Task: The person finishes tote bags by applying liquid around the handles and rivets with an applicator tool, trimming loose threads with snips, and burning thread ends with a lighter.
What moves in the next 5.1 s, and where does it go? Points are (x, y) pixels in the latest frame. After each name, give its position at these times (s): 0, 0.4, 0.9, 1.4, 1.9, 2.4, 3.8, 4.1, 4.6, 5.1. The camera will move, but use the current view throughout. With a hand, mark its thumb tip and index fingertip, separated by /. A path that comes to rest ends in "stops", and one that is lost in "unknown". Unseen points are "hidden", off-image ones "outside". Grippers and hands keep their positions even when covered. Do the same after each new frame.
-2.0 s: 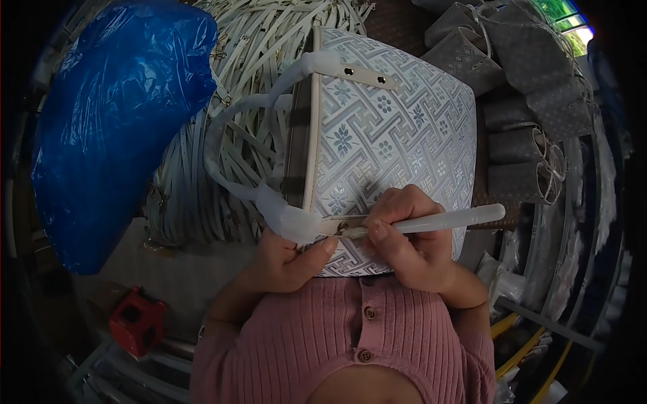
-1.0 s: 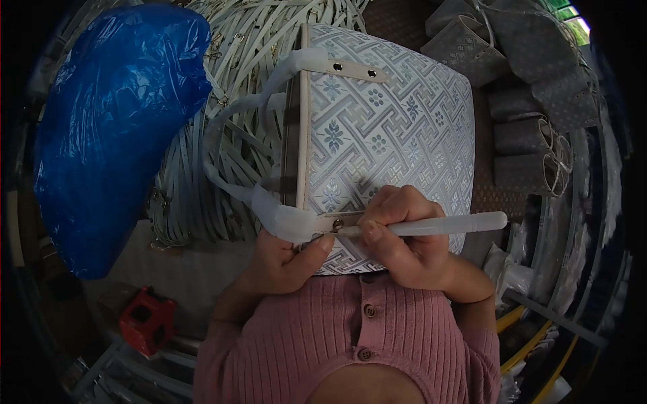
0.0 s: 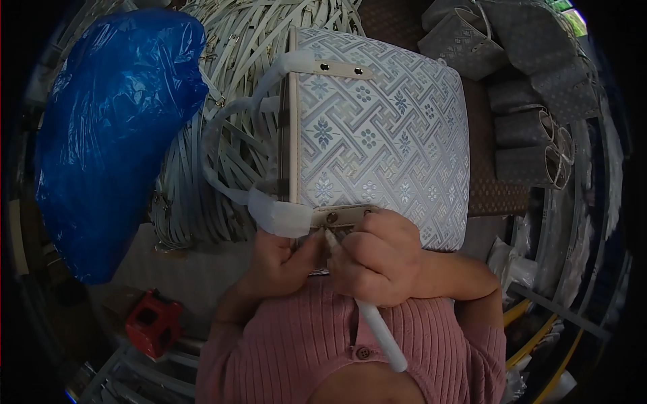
white pen-shaped applicator tool: (364, 300) (419, 223) (425, 195) (420, 216) (423, 200) (410, 194) (395, 269) (413, 206) (410, 210) (409, 221)
left hand: (323, 241)/(329, 212) (323, 235)/(329, 215) (319, 240)/(323, 208) (321, 242)/(322, 198) (316, 237)/(318, 199) (320, 236)/(321, 198) (316, 238)/(324, 203) stops
right hand: (340, 254)/(352, 264) (365, 226)/(369, 225) (375, 212)/(383, 221) (362, 223)/(371, 221) (371, 212)/(379, 215) (357, 212)/(362, 213) (343, 236)/(351, 234) (360, 221)/(365, 222) (350, 221)/(354, 222) (348, 228)/(357, 230)

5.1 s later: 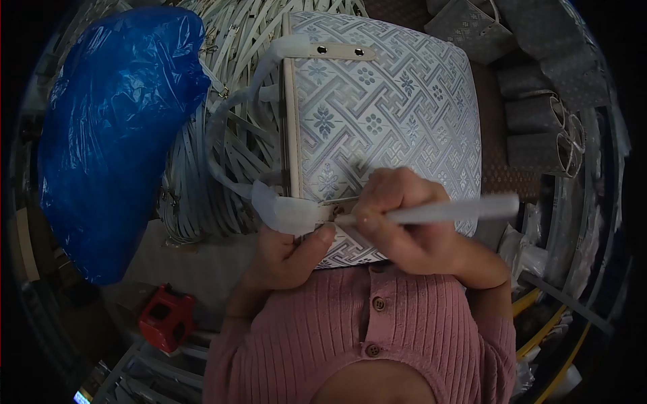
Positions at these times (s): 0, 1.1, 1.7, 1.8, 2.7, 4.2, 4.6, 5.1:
white pen-shaped applicator tool: (427, 213) (421, 180) (422, 195) (422, 210) (394, 262) (391, 257) (396, 254) (401, 253)
left hand: (325, 237)/(334, 195) (322, 228)/(328, 191) (298, 221)/(306, 190) (295, 220)/(305, 192) (298, 218)/(305, 207) (297, 215)/(306, 198) (299, 213)/(305, 198) (301, 214)/(302, 193)
right hand: (361, 221)/(371, 223) (367, 199)/(371, 201) (358, 214)/(364, 212) (357, 220)/(363, 215) (357, 244)/(366, 242) (352, 239)/(357, 230) (358, 239)/(364, 229) (360, 240)/(367, 230)

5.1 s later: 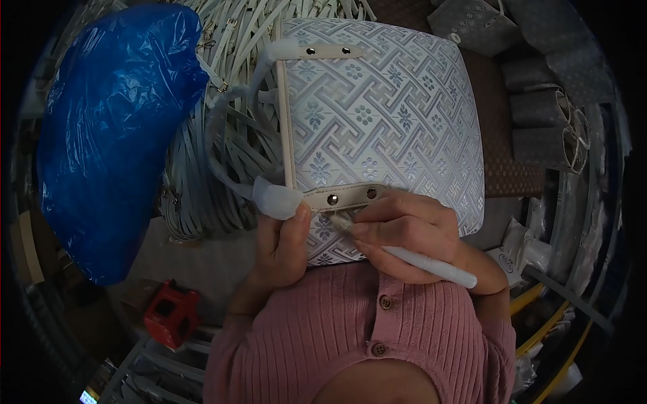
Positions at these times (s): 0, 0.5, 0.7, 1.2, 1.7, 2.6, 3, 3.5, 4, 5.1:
white and blue patterned tote bag: (377, 139) (382, 139) (367, 130) (291, 133) (337, 104) (352, 75) (366, 73) (367, 71) (363, 71) (360, 72)
white pen-shaped applicator tool: (402, 254) (407, 250) (513, 202) (392, 132) stops
green lighter: hidden hidden hidden (408, 106) (401, 99) (375, 112) (377, 114) (379, 118) (377, 112) (366, 122)
left hand: (299, 214)/(301, 191) (300, 212)/(305, 200) (274, 210)/(273, 192) (234, 209)/(218, 202) (313, 181)/(303, 176) (375, 99)/(362, 88) (381, 99)/(367, 89) (381, 100)/(367, 92) (376, 97)/(360, 91) (371, 97)/(353, 87)
right hand: (360, 242)/(367, 232) (369, 240)/(376, 228) (492, 203)/(496, 178) (431, 144)/(430, 130) (401, 103)/(408, 96) (377, 117)/(367, 119) (392, 99)/(379, 128) (394, 107)/(393, 132) (394, 88)/(379, 130) (386, 109)/(378, 125)

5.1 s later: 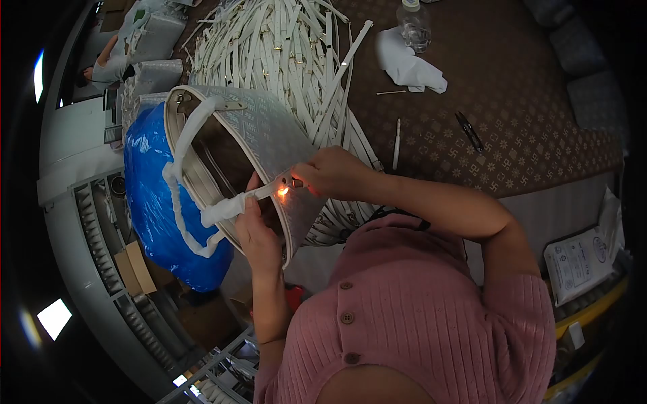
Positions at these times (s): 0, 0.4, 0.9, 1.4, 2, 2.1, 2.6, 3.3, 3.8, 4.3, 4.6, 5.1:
white and blue patterned tote bag: (246, 170) (246, 171) (252, 186) (233, 245) (231, 256) (225, 260) (224, 259) (238, 248) (227, 256) stops
white pen-shaped applicator tool: (396, 144) (396, 144) (396, 144) (361, 197) (259, 334) (256, 325) (256, 316) (258, 310) (253, 317) (251, 306) (249, 304) (252, 301)
green lighter: (300, 183) (360, 142) (413, 109) hidden hidden hidden hidden hidden hidden hidden hidden hidden
left hand: (246, 198)/(258, 174) (244, 200)/(257, 175) (235, 238)/(230, 220) (249, 302)/(236, 283) (250, 299)/(246, 283) (245, 300)/(243, 288) (245, 298)/(246, 286) (256, 296)/(255, 274) (246, 296)/(246, 284) (249, 301)/(245, 282) (252, 300)/(247, 278) (249, 295)/(248, 282)
right hand: (298, 175)/(310, 182) (307, 154)/(322, 172) (440, 127)/(439, 118) (401, 124)/(402, 123) (245, 327)/(236, 323) (241, 319)/(234, 316) (243, 310)/(237, 306) (245, 307)/(244, 306) (236, 309)/(238, 309) (238, 306)/(239, 305) (236, 304)/(238, 302) (237, 300)/(240, 299)

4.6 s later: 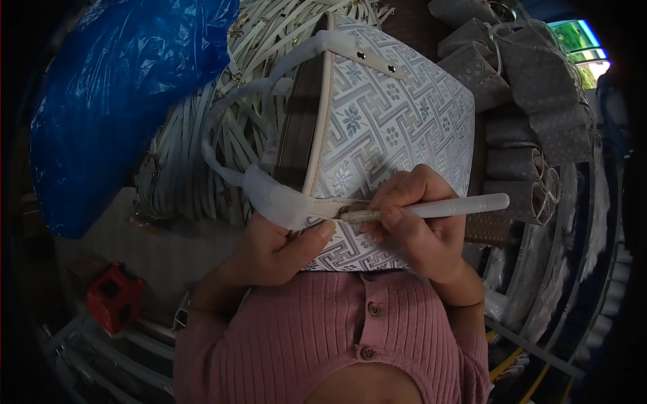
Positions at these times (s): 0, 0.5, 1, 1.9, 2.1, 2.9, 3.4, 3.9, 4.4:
white pen-shaped applicator tool: (425, 210) (425, 207) (392, 281) (426, 227) (367, 289) (393, 269) (452, 184) (454, 216) (425, 232)
left hand: (322, 237)/(337, 195) (328, 225)/(341, 202) (324, 231)/(338, 192) (329, 225)/(337, 181) (328, 218)/(341, 197) (327, 226)/(337, 184) (328, 222)/(337, 171) (323, 218)/(326, 163) (326, 219)/(326, 160)
right hand: (386, 215)/(388, 213) (388, 209)/(392, 208) (358, 237)/(374, 246) (373, 226)/(390, 221) (356, 239)/(368, 253) (360, 224)/(371, 229) (436, 181)/(418, 157) (431, 212)/(427, 185) (389, 228)/(381, 202)

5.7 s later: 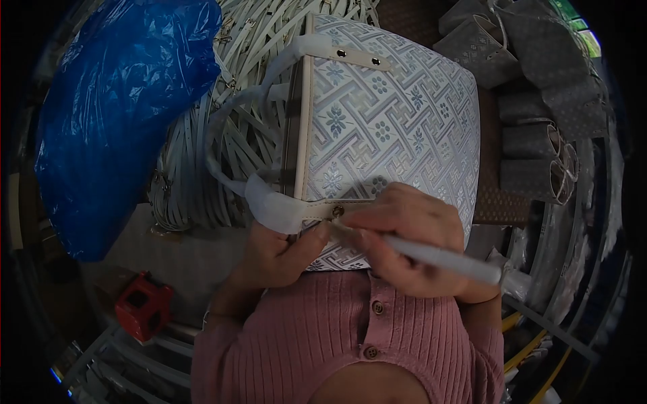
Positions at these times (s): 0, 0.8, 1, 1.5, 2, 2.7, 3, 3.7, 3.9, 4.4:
white and blue patterned tote bag: (383, 142) (376, 139) (379, 140) (374, 140) (367, 141) (368, 140) stops
white pen-shaped applicator tool: (417, 250) (415, 219) (418, 198) (417, 184) (405, 183) (411, 184) (408, 183) (423, 189) (421, 197) (386, 198)
left hand: (326, 242)/(326, 182) (318, 233)/(323, 185) (323, 231)/(330, 184) (318, 230)/(325, 186) (315, 226)/(329, 197) (319, 227)/(329, 193) (318, 230)/(326, 184) (315, 229)/(321, 183) (317, 228)/(320, 182) (300, 208)/(310, 186)
right hand: (363, 241)/(356, 224) (369, 222)/(356, 212) (366, 205)/(354, 206) (376, 191)/(356, 199) (365, 193)/(345, 198) (368, 191)/(348, 199) (363, 189)/(346, 198) (379, 193)/(362, 202) (374, 197)/(357, 203) (348, 199)/(349, 180)

